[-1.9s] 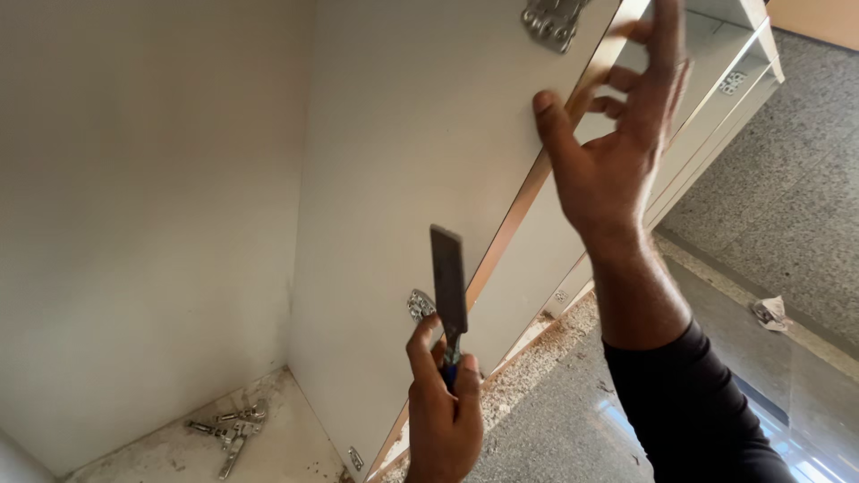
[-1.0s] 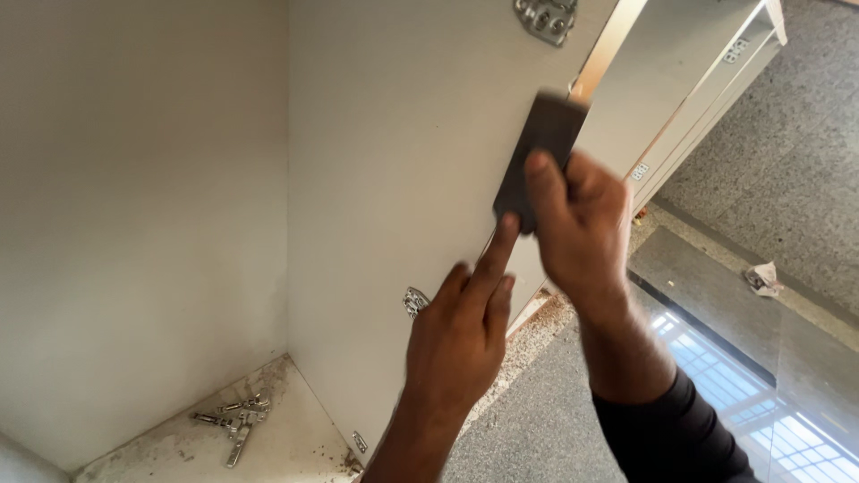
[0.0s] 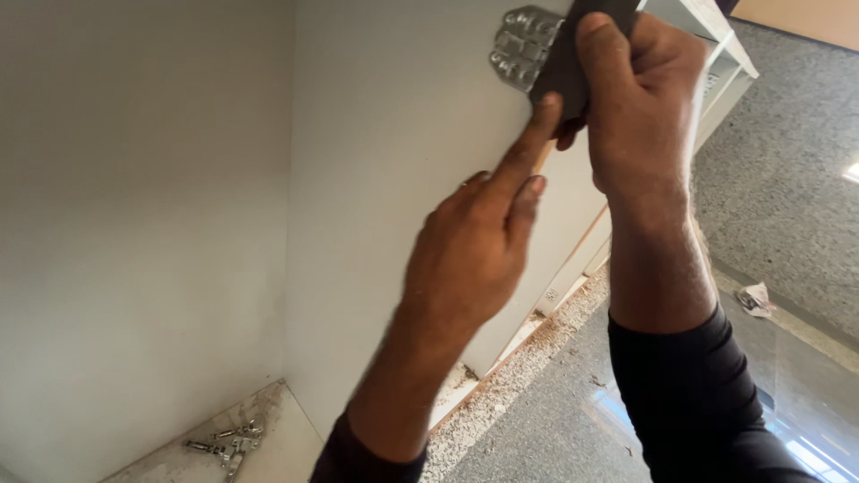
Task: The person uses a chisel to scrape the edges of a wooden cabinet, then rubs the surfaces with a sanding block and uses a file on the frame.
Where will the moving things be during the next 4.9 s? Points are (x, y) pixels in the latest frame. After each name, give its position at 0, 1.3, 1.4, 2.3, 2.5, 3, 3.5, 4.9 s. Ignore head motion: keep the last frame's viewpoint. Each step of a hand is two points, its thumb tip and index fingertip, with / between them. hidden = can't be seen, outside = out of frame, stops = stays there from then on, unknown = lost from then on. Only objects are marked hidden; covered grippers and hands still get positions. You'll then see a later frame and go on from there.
wide chisel with blue-banded wooden handle: (550, 131) (360, 463) outside outside outside outside outside hidden
left hand: (544, 194)/(538, 115) outside/(373, 466) outside outside outside outside unknown
right hand: (590, 32)/(557, 78) (511, 308)/(481, 257) (470, 311)/(440, 261) outside outside outside outside outside

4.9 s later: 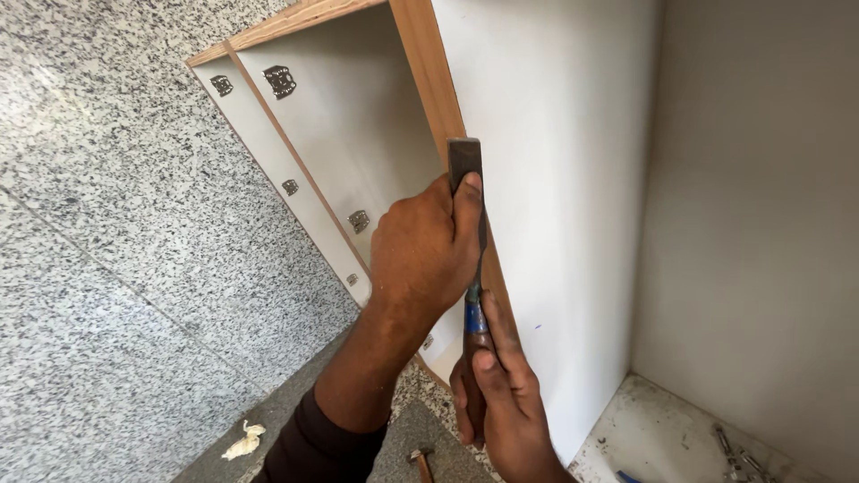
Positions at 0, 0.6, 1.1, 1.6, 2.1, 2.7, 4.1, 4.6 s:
wide chisel with blue-banded wooden handle: (474, 284) (474, 285) (465, 285) (482, 280) (481, 262) (476, 244) (466, 222) (460, 209)
left hand: (471, 174)/(463, 210) (477, 164)/(470, 202) (473, 155)/(461, 201) (497, 153)/(481, 200) (500, 139)/(479, 192) (488, 125)/(470, 190) (489, 80)/(461, 144) (478, 104)/(456, 163)
right hand: (489, 344)/(488, 289) (488, 344)/(490, 295) (474, 344)/(477, 291) (491, 336)/(493, 286) (480, 331)/(488, 281) (479, 322)/(482, 276) (458, 290)/(468, 241) (458, 290)/(468, 236)

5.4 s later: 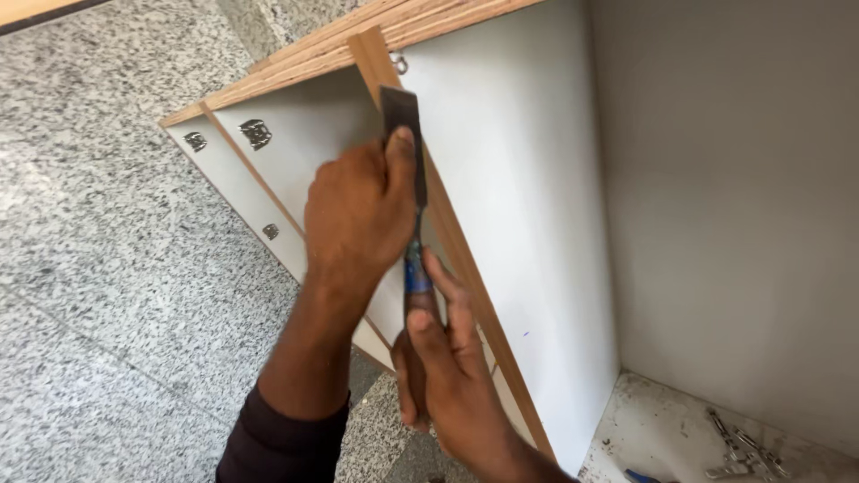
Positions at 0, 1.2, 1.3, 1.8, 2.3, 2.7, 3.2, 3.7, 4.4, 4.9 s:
wide chisel with blue-banded wooden handle: (415, 241) (499, 249) (509, 267) (514, 261) (497, 255) (493, 266) (474, 246) (454, 225) (441, 212) (448, 215)
left hand: (422, 104)/(416, 159) (473, 174)/(469, 217) (473, 173)/(469, 214) (481, 174)/(472, 215) (480, 172)/(472, 214) (473, 153)/(463, 196) (460, 146)/(452, 185) (448, 132)/(438, 182) (442, 113)/(430, 163) (445, 96)/(436, 157)
right hand: (432, 287)/(440, 242) (525, 307)/(517, 263) (525, 310)/(516, 266) (526, 307)/(519, 265) (517, 307)/(514, 264) (510, 293)/(508, 251) (505, 287)/(504, 240) (496, 276)/(491, 228) (484, 271)/(485, 223) (489, 252)/(487, 203)

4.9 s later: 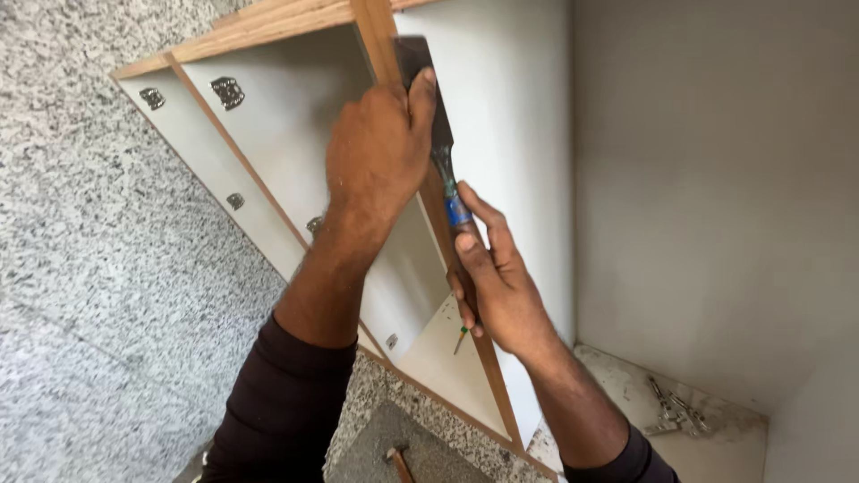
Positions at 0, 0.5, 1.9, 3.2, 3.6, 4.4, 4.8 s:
wide chisel with blue-banded wooden handle: (447, 176) (427, 323) outside (483, 465) stops
small blue and red hand plane: hidden (582, 439) (588, 397) (510, 395) (516, 380) (518, 387) (516, 343)
left hand: (428, 73)/(415, 136) (421, 245)/(428, 248) outside/(399, 481) (517, 391)/(506, 397) (521, 380)/(507, 386) (523, 381)/(508, 392) (514, 354)/(495, 358)
right hand: (464, 233)/(462, 186) (465, 321)/(478, 250) (571, 410)/(582, 380) (515, 407)/(520, 379) (519, 395)/(530, 369) (517, 391)/(527, 369) (513, 366)/(532, 340)

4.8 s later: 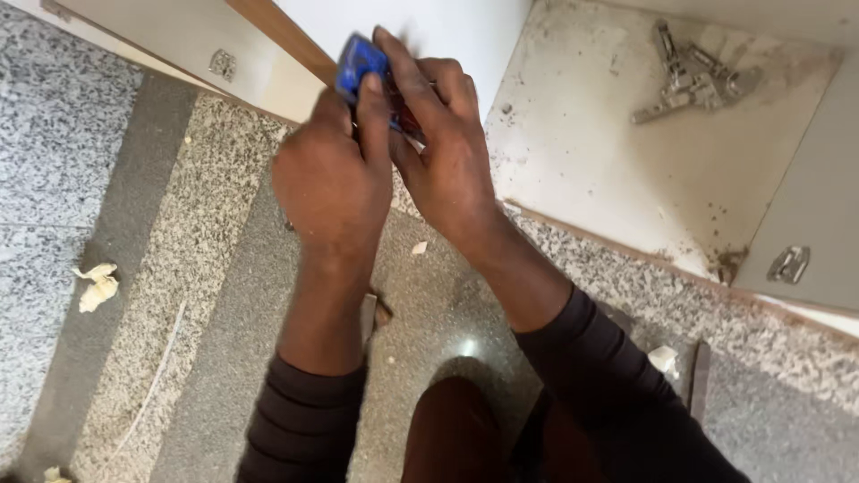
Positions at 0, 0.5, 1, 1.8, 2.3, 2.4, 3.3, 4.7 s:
small blue and red hand plane: (378, 89) (442, 152) (451, 165) (456, 137) (456, 161) (393, 127) (361, 174) (328, 176)
left hand: (372, 113)/(358, 131) (439, 147)/(424, 168) (449, 153)/(436, 180) (448, 135)/(434, 151) (454, 150)/(440, 171) (390, 133)/(387, 164) (354, 155)/(339, 170) (326, 173)/(317, 174)
right hand: (390, 138)/(401, 70) (457, 146)/(445, 120) (442, 167)/(442, 134) (452, 148)/(456, 109) (458, 158)/(452, 127) (392, 156)/(404, 103) (350, 183)/(344, 121) (318, 200)/(305, 119)

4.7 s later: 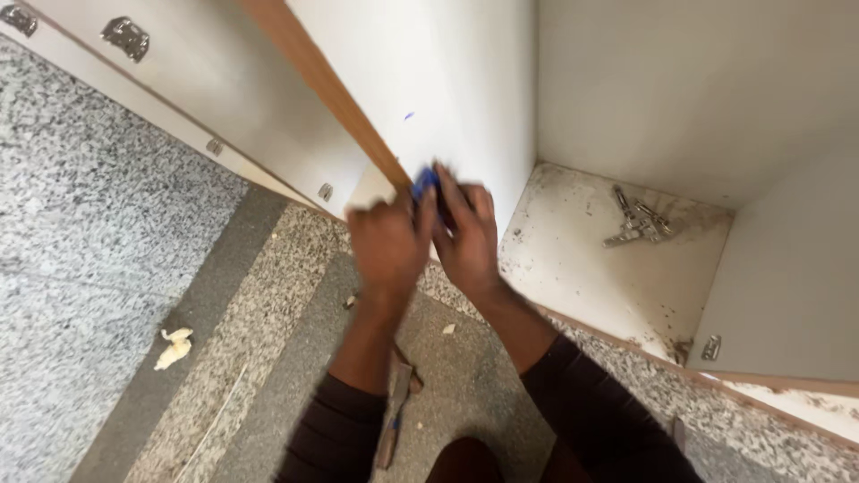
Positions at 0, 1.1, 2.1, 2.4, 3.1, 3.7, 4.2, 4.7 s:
small blue and red hand plane: (432, 196) (452, 216) (383, 13) (431, 162) (406, 186) (391, 154) (365, 65) outside
left hand: (434, 193)/(417, 198) (449, 208)/(431, 217) outside (424, 147)/(406, 162) (403, 166)/(389, 179) (384, 122)/(373, 134) (355, 60)/(337, 94) outside
right hand: (423, 209)/(436, 162) (440, 221)/(452, 183) (375, 50)/outside (410, 179)/(422, 115) (399, 209)/(409, 151) (369, 164)/(380, 91) (367, 113)/(369, 35) (295, 0)/outside

